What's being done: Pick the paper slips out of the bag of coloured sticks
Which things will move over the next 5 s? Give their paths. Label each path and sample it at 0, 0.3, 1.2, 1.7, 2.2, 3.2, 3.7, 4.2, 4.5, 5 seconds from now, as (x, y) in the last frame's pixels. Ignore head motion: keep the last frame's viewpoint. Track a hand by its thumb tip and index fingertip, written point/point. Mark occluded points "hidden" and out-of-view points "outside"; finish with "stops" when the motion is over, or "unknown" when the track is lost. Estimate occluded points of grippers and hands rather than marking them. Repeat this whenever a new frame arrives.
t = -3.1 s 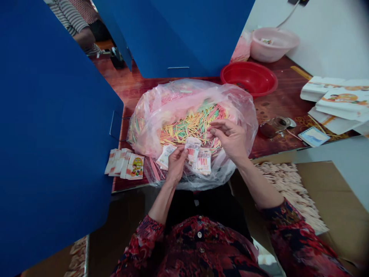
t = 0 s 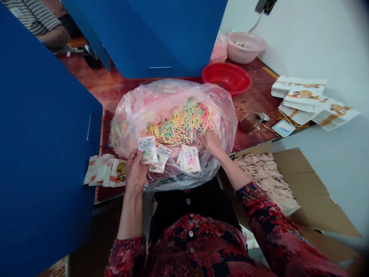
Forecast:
small white printed packet: (148, 149) (149, 152) (166, 150) (151, 154) (150, 148) (171, 143) (174, 149) stops
left hand: (143, 149)/(141, 150) (143, 149)/(144, 149) (161, 151)/(160, 150) (147, 154)/(147, 151) (147, 148)/(144, 148) (170, 144)/(168, 144) (173, 148)/(171, 147) stops
right hand: (200, 136)/(203, 133) (209, 134)/(203, 131) (204, 134)/(202, 134) (206, 121)/(205, 123) (198, 133)/(197, 130) (202, 132)/(201, 132) (203, 124)/(203, 128) unknown

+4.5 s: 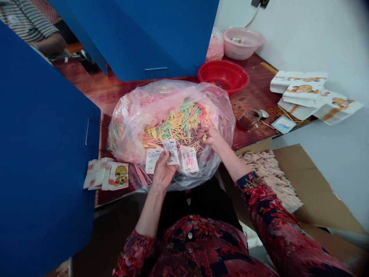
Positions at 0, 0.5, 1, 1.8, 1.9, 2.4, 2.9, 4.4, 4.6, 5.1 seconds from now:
small white printed packet: (171, 152) (171, 153) (174, 152) (180, 150) (180, 151) (180, 156) (173, 159) (176, 157) (180, 158) (184, 159)
left hand: (169, 152)/(169, 150) (171, 152)/(169, 149) (174, 152)/(171, 148) (175, 147)/(178, 144) (175, 148)/(178, 145) (176, 153)/(178, 151) (169, 156)/(171, 161) (173, 155)/(175, 154) (177, 157)/(176, 152) (180, 158)/(182, 153)

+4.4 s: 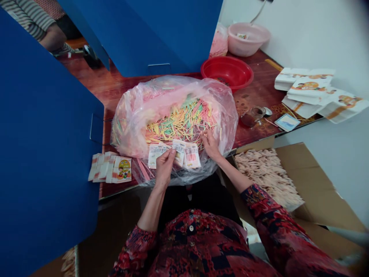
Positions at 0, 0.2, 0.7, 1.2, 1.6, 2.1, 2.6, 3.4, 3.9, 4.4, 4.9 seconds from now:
small white printed packet: (179, 152) (183, 154) (186, 154) (185, 155) (180, 149) (190, 155) (195, 156) stops
small white printed packet: (156, 155) (156, 155) (156, 155) (156, 155) (156, 155) (156, 155) (158, 155) (182, 148) (175, 146) (172, 147) (177, 124)
left hand: (176, 150)/(177, 149) (179, 152)/(179, 148) (183, 153)/(185, 149) (181, 152)/(183, 147) (177, 149)/(179, 143) (176, 154)/(177, 150) (152, 154)/(149, 153) (177, 147)/(180, 149) (170, 147)/(173, 148) (168, 147)/(170, 149) (175, 124)/(177, 125)
right hand: (202, 136)/(202, 137) (207, 128)/(207, 130) (192, 124)/(191, 127) (189, 131)/(187, 135) (182, 142)/(183, 137) (188, 141)/(189, 145) (192, 143)/(190, 143) (186, 136)/(192, 143) (212, 120)/(213, 118) (213, 122)/(213, 120) (194, 134)/(197, 136)

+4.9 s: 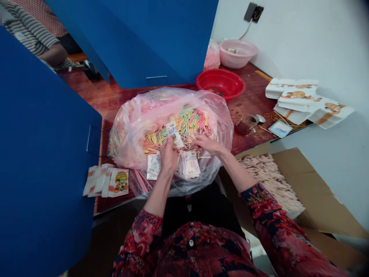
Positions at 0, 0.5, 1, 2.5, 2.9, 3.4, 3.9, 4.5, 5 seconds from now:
small white printed packet: (174, 135) (187, 132) (173, 142) (178, 133) (180, 147) (189, 155) (187, 154) (184, 155) (180, 157)
left hand: (172, 134)/(174, 136) (185, 130)/(187, 134) (172, 141)/(172, 142) (177, 132)/(179, 132) (179, 146)/(180, 147) (184, 156)/(187, 154) (183, 156)/(186, 154) (180, 155)/(182, 153) (178, 157)/(178, 155)
right hand: (191, 143)/(195, 145) (184, 147)/(187, 150) (204, 135)/(206, 133) (199, 139)/(200, 143) (201, 144)/(200, 143) (199, 125)/(199, 127) (188, 139)/(185, 143) (185, 147)/(188, 148) (184, 149)/(186, 152)

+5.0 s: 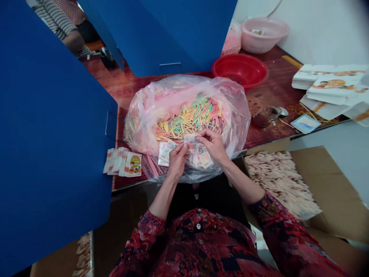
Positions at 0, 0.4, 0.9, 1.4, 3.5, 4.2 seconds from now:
small white printed packet: (191, 144) (191, 144) (200, 153) stops
small white printed packet: (165, 153) (165, 153) (165, 153) (170, 151) (187, 136) (183, 137)
left hand: (189, 144)/(190, 142) (188, 143)/(188, 141) (180, 150)/(181, 148) (164, 148)/(163, 147) (182, 136)/(184, 140) (179, 138)/(182, 141)
right hand: (196, 137)/(198, 139) (195, 137)/(198, 139) (198, 140)/(198, 143) (196, 145)/(194, 142) (217, 129)/(215, 126) (214, 124)/(213, 123)

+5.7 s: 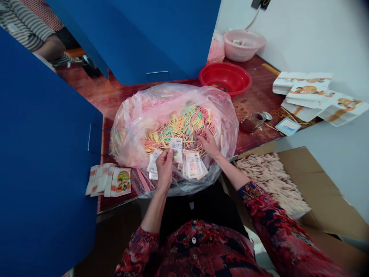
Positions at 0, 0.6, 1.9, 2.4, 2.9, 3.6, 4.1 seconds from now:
small white printed packet: (176, 149) (178, 150) (187, 152) (187, 154) (187, 155) (182, 153) (182, 154)
left hand: (173, 148)/(175, 152) (175, 149)/(177, 154) (181, 153)/(183, 151) (181, 154)/(182, 151) (181, 154)/(183, 152) (178, 154)/(178, 152) (178, 154)/(178, 152)

